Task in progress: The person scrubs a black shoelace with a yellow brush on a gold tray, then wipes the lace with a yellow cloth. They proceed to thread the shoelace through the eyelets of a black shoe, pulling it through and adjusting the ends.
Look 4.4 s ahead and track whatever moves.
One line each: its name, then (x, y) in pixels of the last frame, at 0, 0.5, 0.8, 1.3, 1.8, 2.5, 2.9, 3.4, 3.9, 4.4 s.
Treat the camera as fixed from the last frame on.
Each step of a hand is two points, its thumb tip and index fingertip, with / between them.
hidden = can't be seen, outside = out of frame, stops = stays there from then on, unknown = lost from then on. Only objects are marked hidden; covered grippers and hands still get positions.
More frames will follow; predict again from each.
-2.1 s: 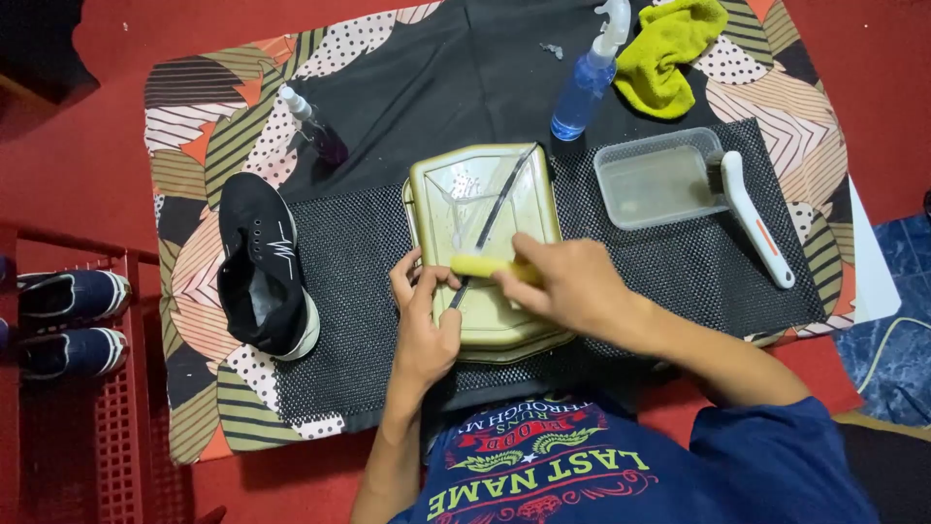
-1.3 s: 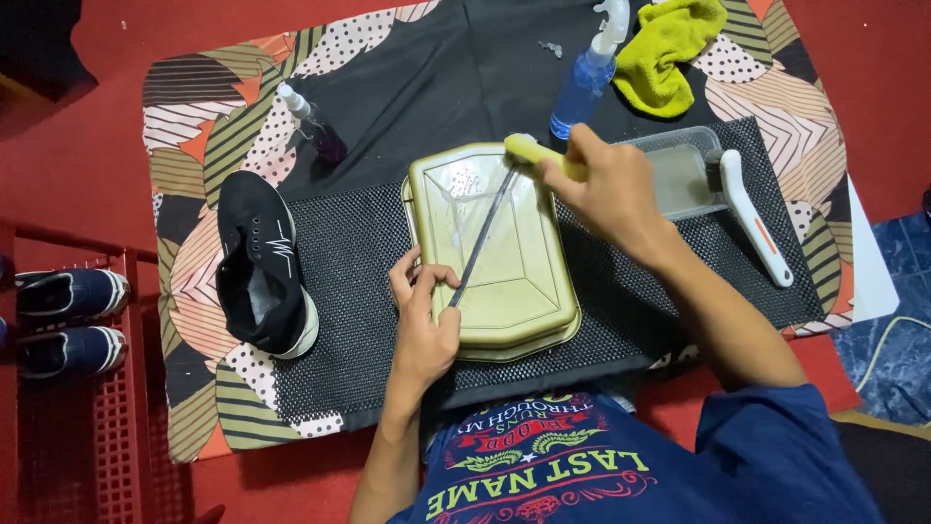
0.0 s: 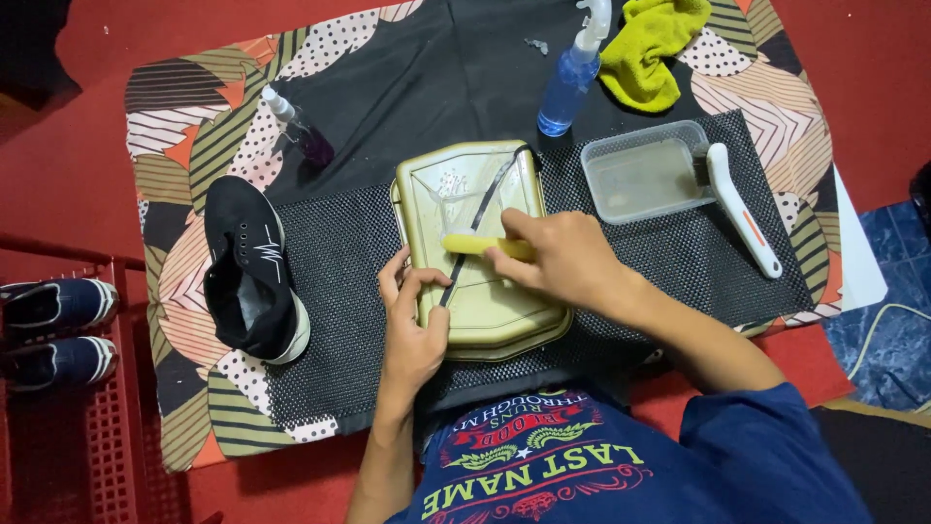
yellow brush: (489, 246) (500, 231) (528, 161) (525, 171) (503, 215) (536, 149) (501, 221) (491, 241) (536, 170) (502, 232)
black shoelace: (471, 230) (465, 245) (469, 240) (469, 239) (467, 241) (468, 241) (467, 242) (462, 254) (468, 240) (468, 250)
right hand: (489, 255)/(516, 243) (503, 247)/(531, 238) (519, 180)/(546, 169) (509, 190)/(541, 178) (495, 235)/(520, 215) (521, 162)/(555, 154) (495, 238)/(523, 222) (490, 250)/(513, 242) (535, 180)/(567, 180) (502, 244)/(529, 233)

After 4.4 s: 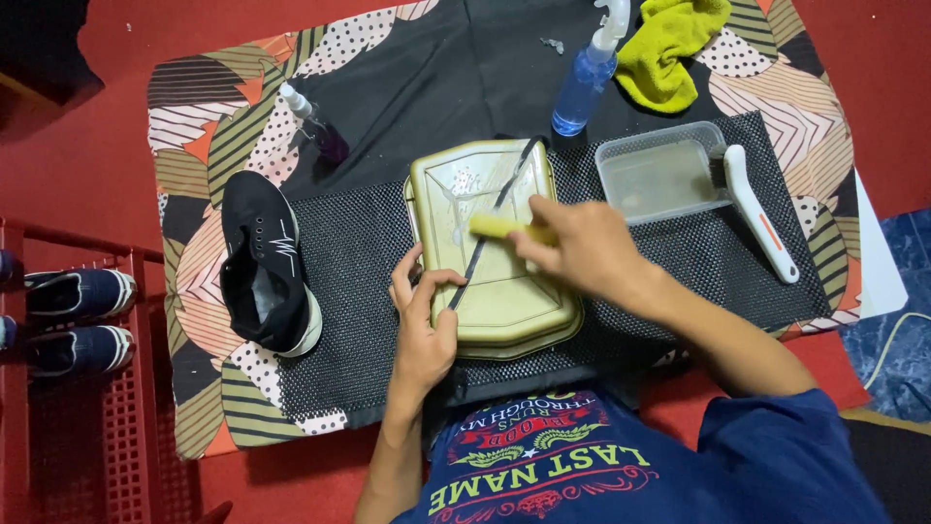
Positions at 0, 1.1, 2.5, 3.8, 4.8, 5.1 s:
yellow brush: (514, 230) (504, 235) (546, 162) (505, 246) (528, 181) (531, 181)
right hand: (513, 241)/(541, 231) (503, 245)/(533, 233) (540, 174)/(574, 167) (507, 254)/(533, 242) (525, 194)/(555, 180) (523, 200)/(553, 185)

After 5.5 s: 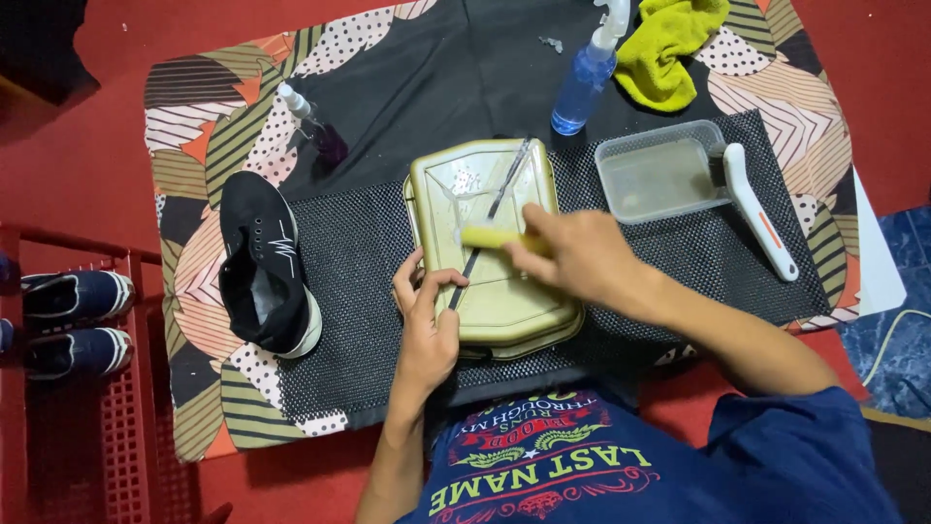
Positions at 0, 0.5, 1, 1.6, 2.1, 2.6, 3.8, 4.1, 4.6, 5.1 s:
yellow brush: (506, 240) (545, 167) (508, 242) (510, 226) (507, 224) (517, 212) (512, 241) (549, 165) (554, 177) (544, 155)
left hand: (448, 320)/(464, 286) (456, 294)/(457, 263) (450, 321)/(461, 286) (450, 321)/(461, 286) (449, 322)/(461, 285) (447, 321)/(462, 284) (447, 322)/(461, 285) (446, 323)/(462, 287) (452, 305)/(464, 271) (451, 319)/(467, 282)
right hand: (510, 252)/(535, 239) (547, 177)/(576, 177) (513, 253)/(539, 239) (514, 235)/(540, 229) (511, 236)/(535, 219) (517, 224)/(542, 214) (516, 253)/(541, 239) (544, 176)/(577, 169) (559, 186)/(586, 185) (532, 172)/(565, 161)

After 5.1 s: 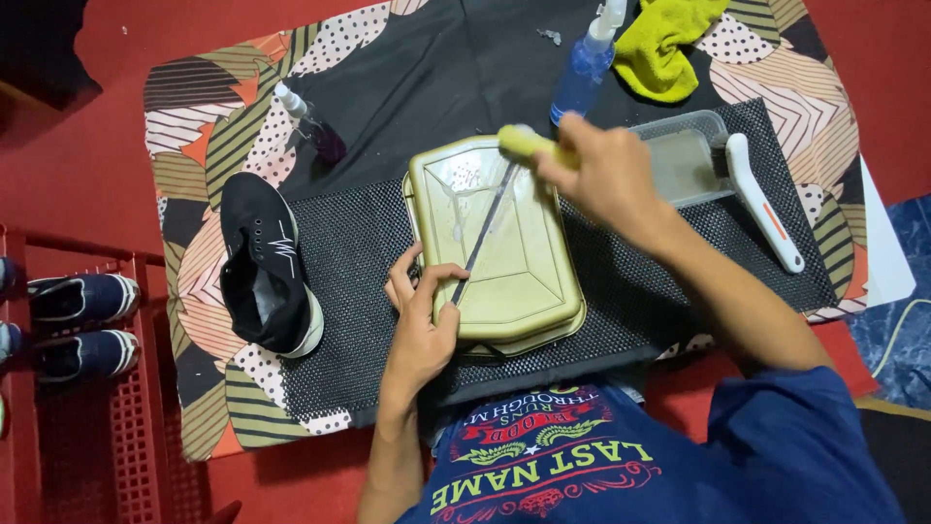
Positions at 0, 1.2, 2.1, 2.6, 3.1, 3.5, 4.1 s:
yellow brush: (541, 148) (547, 153) (519, 205) (504, 233) (542, 165) (510, 229) (519, 204)
left hand: (450, 316)/(465, 279) (449, 316)/(465, 279) (447, 316)/(463, 279) (447, 316)/(463, 279) (455, 287)/(460, 255) (448, 313)/(466, 276) (446, 318)/(467, 281)
right hand: (529, 166)/(563, 155) (536, 162)/(572, 153) (513, 213)/(539, 211) (501, 247)/(531, 229) (542, 175)/(573, 173) (515, 243)/(541, 223) (523, 218)/(554, 199)

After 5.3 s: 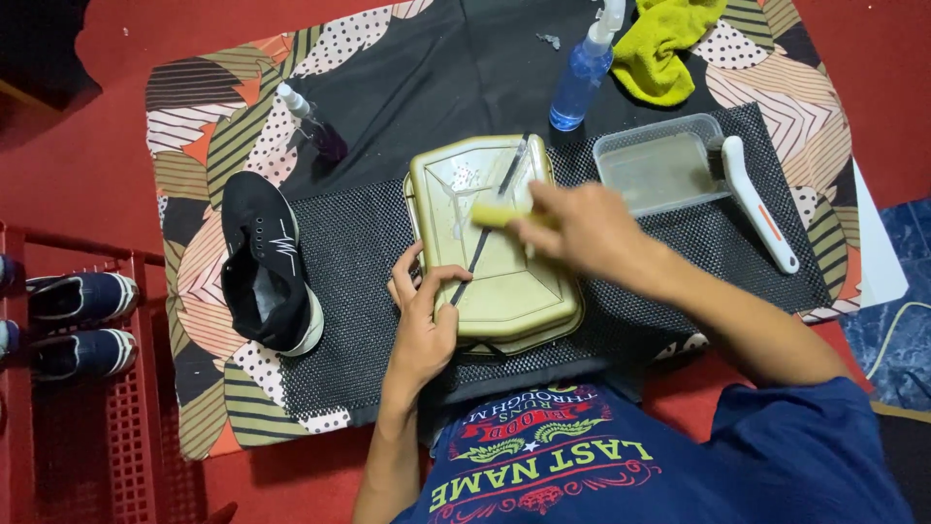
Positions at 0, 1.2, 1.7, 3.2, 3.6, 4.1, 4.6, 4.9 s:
yellow brush: (514, 220) (548, 155) (534, 187) (516, 220) (539, 162) (549, 158) (549, 159) (500, 258)
right hand: (517, 232)/(539, 222) (536, 170)/(573, 162) (523, 205)/(558, 193) (513, 236)/(544, 221) (530, 180)/(561, 167) (539, 177)/(570, 164) (541, 172)/(572, 161) (502, 271)/(526, 260)

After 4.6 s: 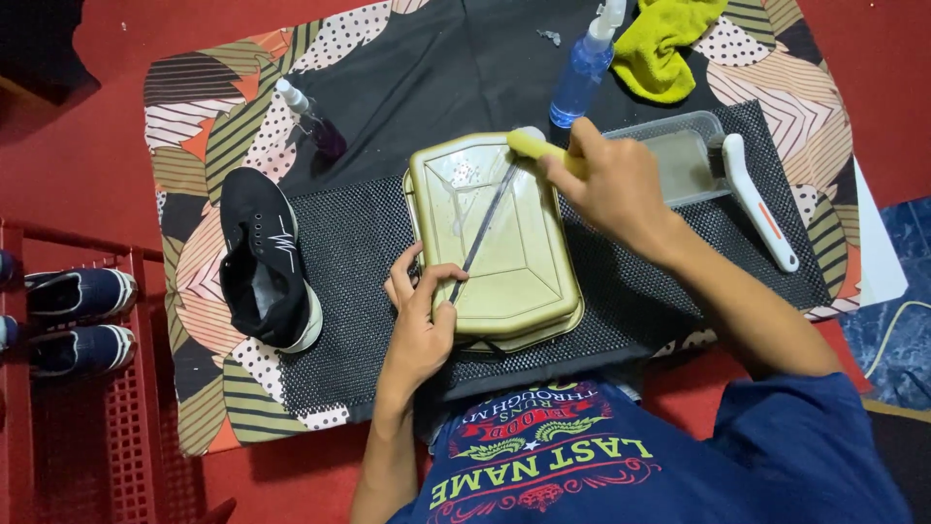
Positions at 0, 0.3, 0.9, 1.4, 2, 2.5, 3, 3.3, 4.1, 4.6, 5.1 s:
yellow brush: (550, 154) (500, 254) (512, 230) (556, 163) (500, 256) (535, 163) (534, 171) (523, 207) (532, 174) (541, 165) (540, 182)
left hand: (446, 313)/(464, 280) (444, 312)/(462, 279) (446, 311)/(463, 280) (451, 286)/(456, 253) (446, 307)/(464, 274) (446, 313)/(464, 280) (445, 313)/(463, 280) (446, 312)/(462, 280) (447, 312)/(463, 280) (445, 306)/(453, 270) (448, 297)/(462, 254)
right hand: (541, 167)/(573, 157) (502, 267)/(526, 256) (511, 243)/(540, 225) (558, 173)/(590, 170) (505, 264)/(530, 250) (530, 175)/(565, 166) (526, 188)/(559, 175) (525, 211)/(547, 212) (524, 189)/(559, 174) (535, 176)/(569, 172) (543, 193)/(573, 186)

